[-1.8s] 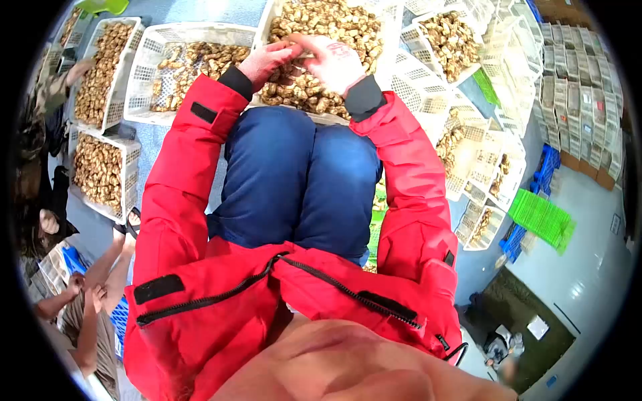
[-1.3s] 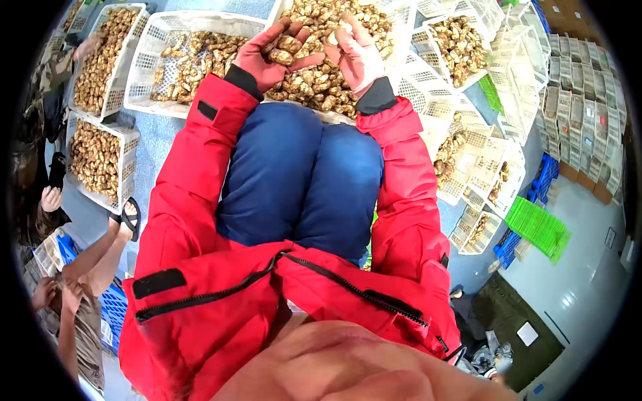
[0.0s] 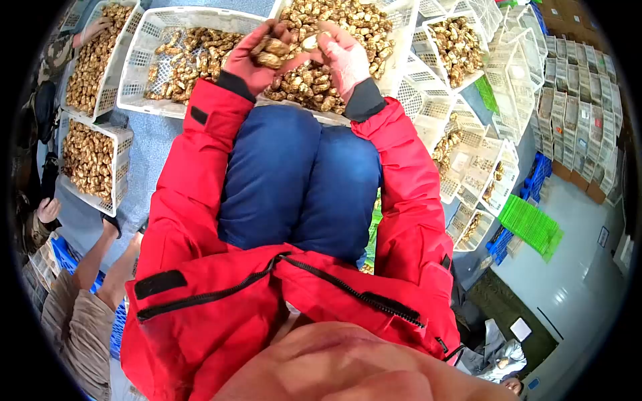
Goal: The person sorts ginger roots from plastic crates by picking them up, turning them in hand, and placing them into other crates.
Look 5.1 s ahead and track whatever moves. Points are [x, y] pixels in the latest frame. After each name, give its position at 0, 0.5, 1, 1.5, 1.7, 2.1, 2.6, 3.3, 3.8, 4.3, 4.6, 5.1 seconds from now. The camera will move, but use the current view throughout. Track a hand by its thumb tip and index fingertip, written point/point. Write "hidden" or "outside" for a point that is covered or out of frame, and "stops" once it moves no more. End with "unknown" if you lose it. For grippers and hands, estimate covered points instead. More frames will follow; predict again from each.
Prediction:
empty white plastic crate: [421, 105] [421, 105] [421, 105] [421, 105] [421, 105] [421, 105] [424, 137] [524, 149] [173, 155] [136, 166] [162, 166] [179, 164]
handful of ginger roots: [271, 52] [193, 108] [189, 144] [231, 166] [237, 165] [230, 167] [220, 169] [203, 191] [185, 218] [189, 229] [201, 216] [213, 209]
left hand: [261, 30]/[273, 24] [199, 86]/[212, 85] [175, 116]/[184, 110] [194, 114]/[209, 108] [202, 114]/[213, 111] [196, 121]/[205, 116] [186, 138]/[195, 134] [76, 139]/[114, 103] [134, 142]/[120, 118] [138, 192]/[139, 186] [169, 208]/[161, 208] [175, 205]/[168, 205]
right hand: [322, 39]/[319, 27] [309, 13]/[308, 4] [402, 149]/[396, 140] [345, 226]/[345, 227] [349, 211]/[346, 213] [343, 206]/[340, 205] [378, 148]/[367, 142] [466, 170]/[452, 159] [251, 124]/[252, 116] [186, 207]/[199, 195] [412, 86]/[389, 71] [440, 143]/[431, 135]

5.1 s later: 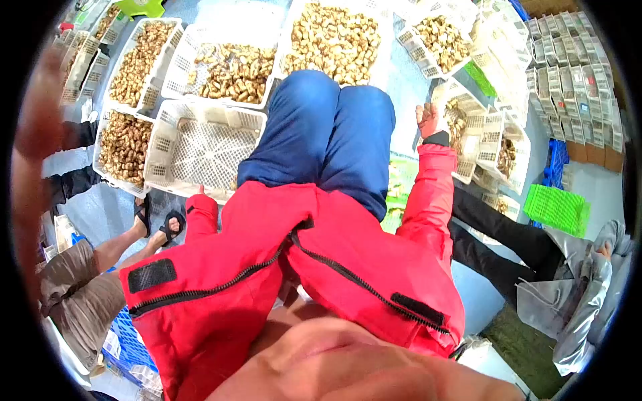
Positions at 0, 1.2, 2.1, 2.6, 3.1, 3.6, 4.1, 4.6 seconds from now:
handful of ginger roots: [233, 184] hidden [241, 157] hidden hidden hidden hidden hidden
short brown ginger root: hidden hidden hidden hidden [321, 53] [309, 70] [308, 68] [306, 65]
left hand: [197, 188]/[191, 191] [228, 129]/[227, 128] [288, 60]/[281, 66] [285, 52]/[280, 50] [313, 55]/[320, 61] [309, 59]/[315, 61] stops
right hand: [434, 104]/[426, 103] [403, 117]/[402, 115] [380, 83]/[380, 85] [350, 54]/[353, 46] [329, 50]/[332, 41] [336, 56]/[341, 47] [331, 54]/[333, 53] [321, 36]/[321, 25]

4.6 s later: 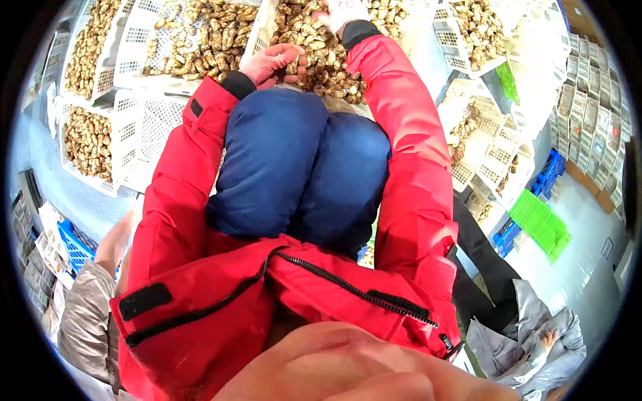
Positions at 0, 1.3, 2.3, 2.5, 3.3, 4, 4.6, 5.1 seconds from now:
left hand: [289, 54]/[301, 53] [271, 41]/[278, 48] [281, 44]/[289, 44] [281, 40]/[288, 36] [280, 32]/[286, 35] [281, 45]/[285, 39] [274, 39]/[288, 40] [300, 61]/[301, 50]
right hand: [320, 12]/outside [403, 336]/[398, 343] [380, 357]/[377, 367] [373, 357]/[370, 367] [396, 357]/[394, 365] [399, 356]/[400, 364] [392, 344]/[398, 346] [411, 334]/[408, 336]

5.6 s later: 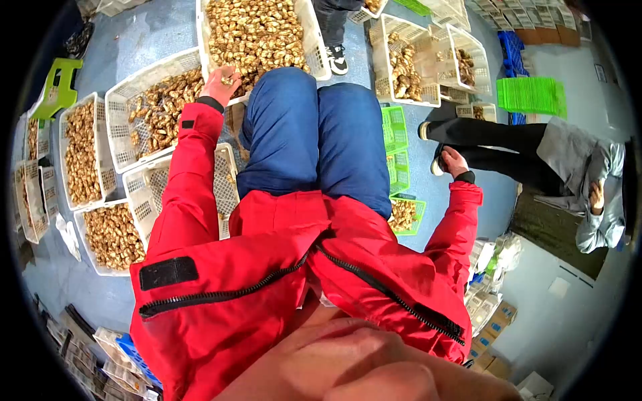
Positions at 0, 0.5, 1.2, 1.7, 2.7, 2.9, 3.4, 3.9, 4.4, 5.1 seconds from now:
stubby ginger root: hidden hidden hidden hidden hidden hidden hidden hidden [254, 41] [229, 75]
left hand: [236, 79]/[229, 70] [228, 75]/[227, 72] [221, 75]/[229, 68] [217, 75]/[226, 66] [204, 67]/[223, 62] [202, 68]/[223, 62] [201, 68]/[222, 62] [203, 67]/[223, 62] [219, 65]/[231, 61] [236, 74]/[237, 71]
right hand: [444, 152]/[443, 147] [432, 150]/[431, 146] [424, 143]/[421, 140] [319, 48]/[321, 41] [262, 58]/[253, 49] [262, 12]/[267, 2] [253, 76]/[242, 69] [256, 35]/[254, 25] [258, 33]/[251, 28] [274, 21]/[271, 19]

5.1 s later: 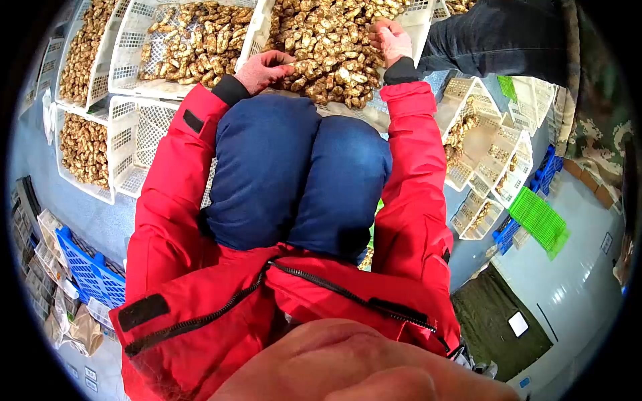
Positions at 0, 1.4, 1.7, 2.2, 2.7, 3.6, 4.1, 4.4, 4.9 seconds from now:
stubby ginger root: [280, 64] [281, 72] hidden hidden hidden [276, 65] [274, 21] [274, 21] [249, 40]
long pale ginger root: hidden hidden hidden hidden hidden [360, 49] [301, 23] [303, 24] [270, 36]
left hand: [288, 70]/[293, 62] [283, 55]/[295, 54] [283, 54]/[295, 54] [284, 52]/[294, 51] [286, 58]/[298, 51] [275, 47]/[289, 38] outside [265, 1]/outside [230, 30]/[246, 8]
right hand: [377, 26]/[374, 19] [377, 28]/[374, 12] [376, 34]/[379, 20] [343, 77]/[344, 61] [338, 53]/[334, 42] [376, 52]/[366, 34] [321, 20]/[313, 3] [334, 11]/[311, 9] [357, 18]/[336, 16]

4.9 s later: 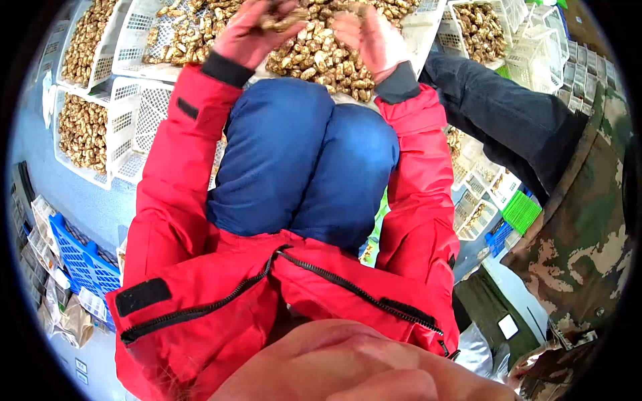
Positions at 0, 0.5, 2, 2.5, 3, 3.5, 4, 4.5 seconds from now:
large white crate full of ginger: [341, 38] [341, 38] [341, 38] [341, 38] [351, 6] [346, 5] [346, 8] outside
left hand: [251, 9]/outside [186, 77]/[195, 65] [298, 13]/[310, 6] [288, 21]/[296, 11] [279, 23]/[283, 13] stops
right hand: [378, 10]/[356, 7] [374, 64]/[377, 54] [351, 33]/[352, 12] [346, 24]/[346, 6] outside outside [350, 18]/[348, 6] outside

